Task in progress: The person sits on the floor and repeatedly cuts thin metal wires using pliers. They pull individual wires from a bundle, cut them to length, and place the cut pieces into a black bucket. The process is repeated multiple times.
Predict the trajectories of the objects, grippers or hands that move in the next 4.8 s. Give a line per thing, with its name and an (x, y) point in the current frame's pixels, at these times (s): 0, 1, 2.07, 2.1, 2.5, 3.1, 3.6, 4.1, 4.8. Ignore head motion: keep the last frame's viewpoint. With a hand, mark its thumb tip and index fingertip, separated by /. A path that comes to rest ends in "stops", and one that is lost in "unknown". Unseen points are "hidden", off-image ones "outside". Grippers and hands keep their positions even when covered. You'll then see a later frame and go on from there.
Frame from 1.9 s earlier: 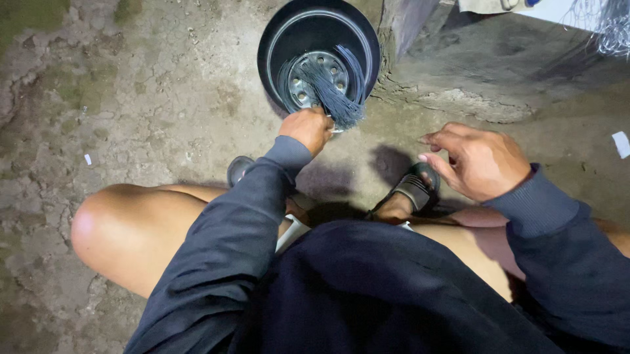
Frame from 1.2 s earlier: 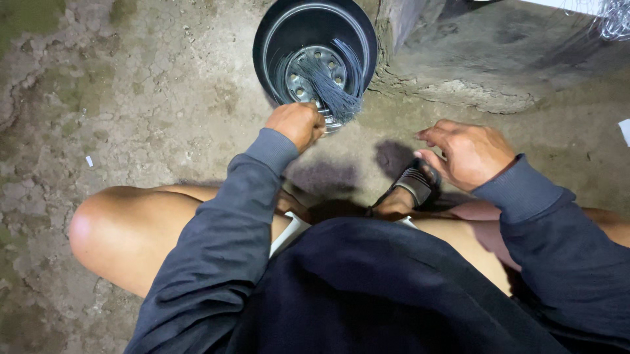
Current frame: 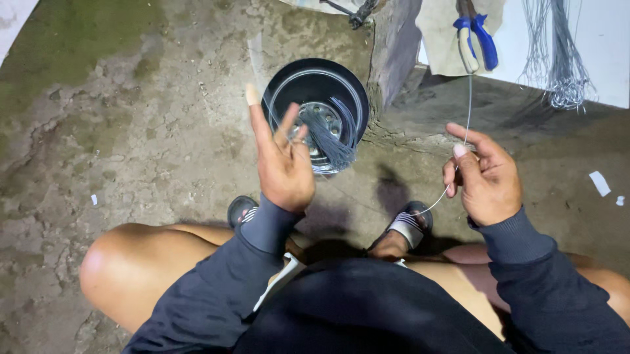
thin metal wire: (425, 210) (447, 160) (431, 172) (432, 171) (439, 163) (392, 195) (407, 183) (442, 162) (421, 126)
left hand: (297, 140)/(254, 91) (305, 119)/(321, 111) (425, 180)/(427, 164) (427, 180)/(429, 163) (433, 174)/(441, 156) (382, 125)/(401, 119) (383, 117)/(401, 115) (313, 115)/(332, 128) (340, 98)/(322, 73)
right hand: (459, 149)/(449, 128) (462, 188)/(452, 155) (457, 189)/(461, 148) (458, 189)/(462, 148) (464, 181)/(465, 145) (402, 220)/(401, 197) (430, 191)/(427, 185) (498, 179)/(505, 172) (472, 148)/(472, 152)

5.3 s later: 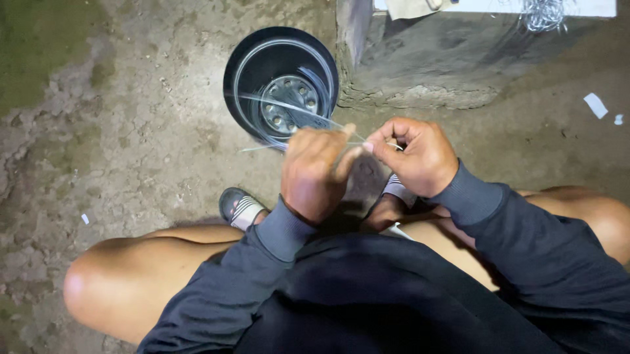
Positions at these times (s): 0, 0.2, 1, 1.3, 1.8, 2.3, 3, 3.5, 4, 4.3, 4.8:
thin metal wire: (330, 128) (328, 136) (317, 129) (351, 152) (347, 141) (358, 145) (354, 148) (357, 152) (342, 142) (331, 128) (344, 149)
left hand: (356, 152)/(348, 126) (356, 154)/(356, 145) (355, 153)/(357, 154) (347, 162)/(344, 161) (355, 164)/(358, 177) (351, 172)/(353, 165) (355, 162)/(346, 166) (352, 164)/(349, 164) (350, 158)/(353, 176) (346, 144)/(351, 156) (359, 155)/(357, 124)
right hand: (370, 144)/(373, 147) (367, 150)/(366, 154) (370, 154)/(367, 159) (364, 158)/(364, 162) (371, 176)/(369, 162) (376, 164)/(376, 171) (378, 159)/(366, 155) (373, 160)/(368, 167) (367, 164)/(368, 158) (385, 139)/(382, 143) (394, 124)/(390, 136)

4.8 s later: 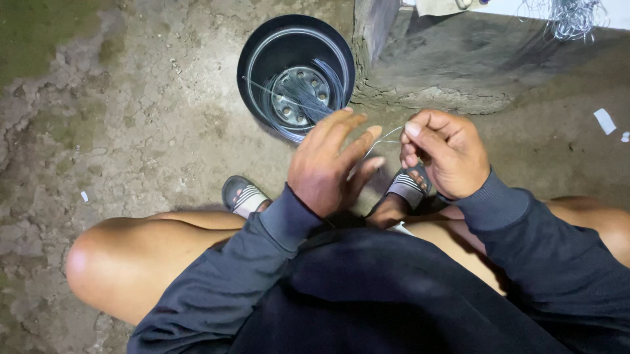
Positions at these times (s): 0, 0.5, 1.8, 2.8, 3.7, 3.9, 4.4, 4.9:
thin metal wire: (359, 149) (385, 161) (397, 141) (280, 42) (318, 63) (321, 67) (360, 104) (360, 112)
thin metal wire: hidden hidden hidden hidden (360, 95) (364, 96) (393, 112) (376, 110)
left hand: (377, 157)/(379, 126) (388, 166)/(396, 167) (395, 147)/(396, 132) (281, 53)/(296, 44) (317, 75)/(328, 70) (321, 82)/(328, 75) (358, 117)/(358, 111) (354, 121)/(361, 118)
right hand: (412, 127)/(407, 139) (426, 137)/(436, 159) (407, 145)/(412, 149) (365, 100)/(373, 98) (392, 98)/(398, 102) (415, 92)/(424, 88) (457, 87)/(452, 88) (409, 107)/(405, 106)

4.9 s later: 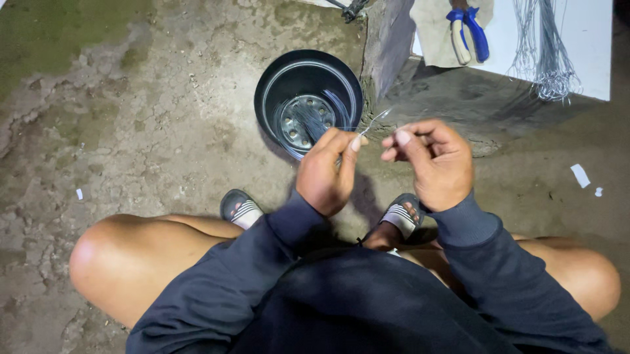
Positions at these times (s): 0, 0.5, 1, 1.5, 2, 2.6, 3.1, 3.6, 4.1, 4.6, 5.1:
thin metal wire: (360, 136) (367, 148) (368, 154) (368, 154) (369, 151) (374, 157) (372, 155) (375, 155) (363, 144) (385, 173) (381, 161)
thin metal wire: (374, 136) (379, 138) (377, 147) (377, 147) (375, 147) (379, 153) (377, 151) (380, 151) (368, 141) (389, 172) (385, 161)
left hand: (354, 144)/(360, 141) (365, 154)/(371, 154) (372, 161)/(374, 143) (369, 160)/(370, 145) (370, 154)/(369, 147) (371, 159)/(371, 152) (369, 157)/(370, 149) (372, 160)/(375, 153) (363, 150)/(363, 143) (382, 180)/(385, 174) (378, 166)/(381, 158)
right hand: (404, 136)/(400, 135) (392, 142)/(394, 132) (397, 139)/(395, 142) (393, 141)/(392, 145) (415, 137)/(400, 142) (409, 139)/(403, 144) (401, 145)/(400, 147) (401, 146)/(402, 148) (374, 165)/(377, 158) (401, 164)/(400, 158) (392, 180)/(386, 184)

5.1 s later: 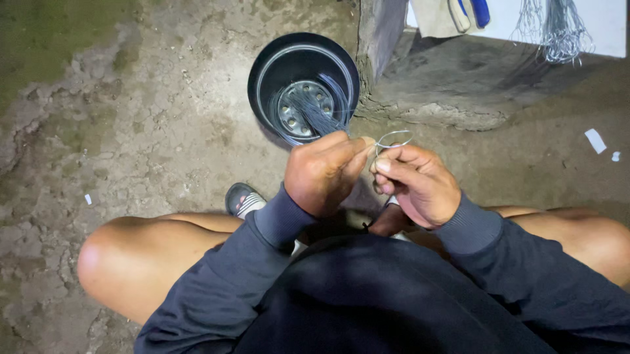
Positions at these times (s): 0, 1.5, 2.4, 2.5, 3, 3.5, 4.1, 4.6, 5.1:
thin metal wire: (372, 147) (375, 150) (386, 164) (387, 165) (387, 162) (390, 170) (391, 165) (393, 169) (391, 178)
thin metal wire: (376, 146) (380, 149) (390, 164) (391, 165) (392, 161) (394, 170) (395, 165) (397, 169) (395, 178)
left hand: (367, 152)/(370, 143) (366, 156)/(372, 145) (379, 175)/(385, 163) (379, 179)/(388, 166) (371, 177)/(385, 159) (373, 183)/(388, 166) (388, 175)/(390, 170) (391, 178)/(394, 173) (384, 194)/(390, 183)
right hand: (386, 165)/(380, 170) (390, 158)/(390, 172) (402, 169)/(404, 160) (406, 163)/(406, 161) (414, 158)/(407, 146) (403, 178)/(403, 169) (404, 184)/(406, 161) (405, 176)/(411, 167) (401, 176)/(404, 190)

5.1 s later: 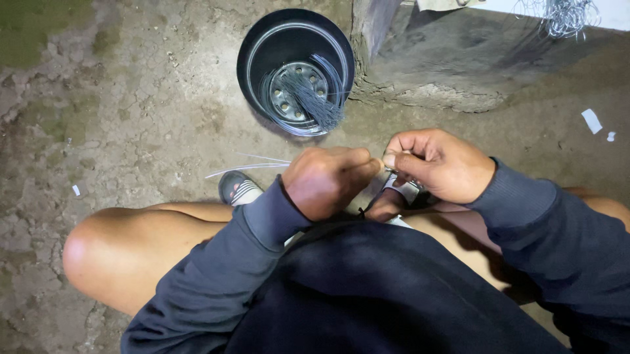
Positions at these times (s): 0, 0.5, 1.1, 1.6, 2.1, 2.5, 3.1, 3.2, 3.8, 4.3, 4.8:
thin metal wire: (377, 163) (380, 159) (323, 84) (324, 94) (352, 39) (360, 39) (372, 47) (370, 45) (372, 54) (371, 57) (373, 52)
thin metal wire: (381, 163) (385, 159) (320, 73) (324, 94) (354, 35) (362, 36) (375, 44) (373, 42) (374, 50) (373, 54) (375, 49)
pliers with blue and cream handles: outside outside outside outside outside (441, 29) (346, 120) (340, 120) (347, 124) (344, 121) (350, 123)
left hand: (370, 179)/(376, 169) (371, 173)/(379, 157) (368, 135)/(358, 120) (323, 106)/(323, 96) (326, 91)/(324, 83) (329, 89)/(326, 83) (334, 102)/(331, 100) (334, 103)/(331, 101) (336, 105)/(333, 103) (332, 104)/(329, 103) (333, 107)/(338, 109)
right hand: (388, 161)/(391, 175) (407, 154)/(396, 167) (384, 125)/(374, 129) outside outside (454, 61)/(449, 68) (376, 145)/(366, 134) (373, 146)/(365, 137) (375, 148)/(377, 145) (377, 149)/(364, 143) (375, 151)/(369, 144)

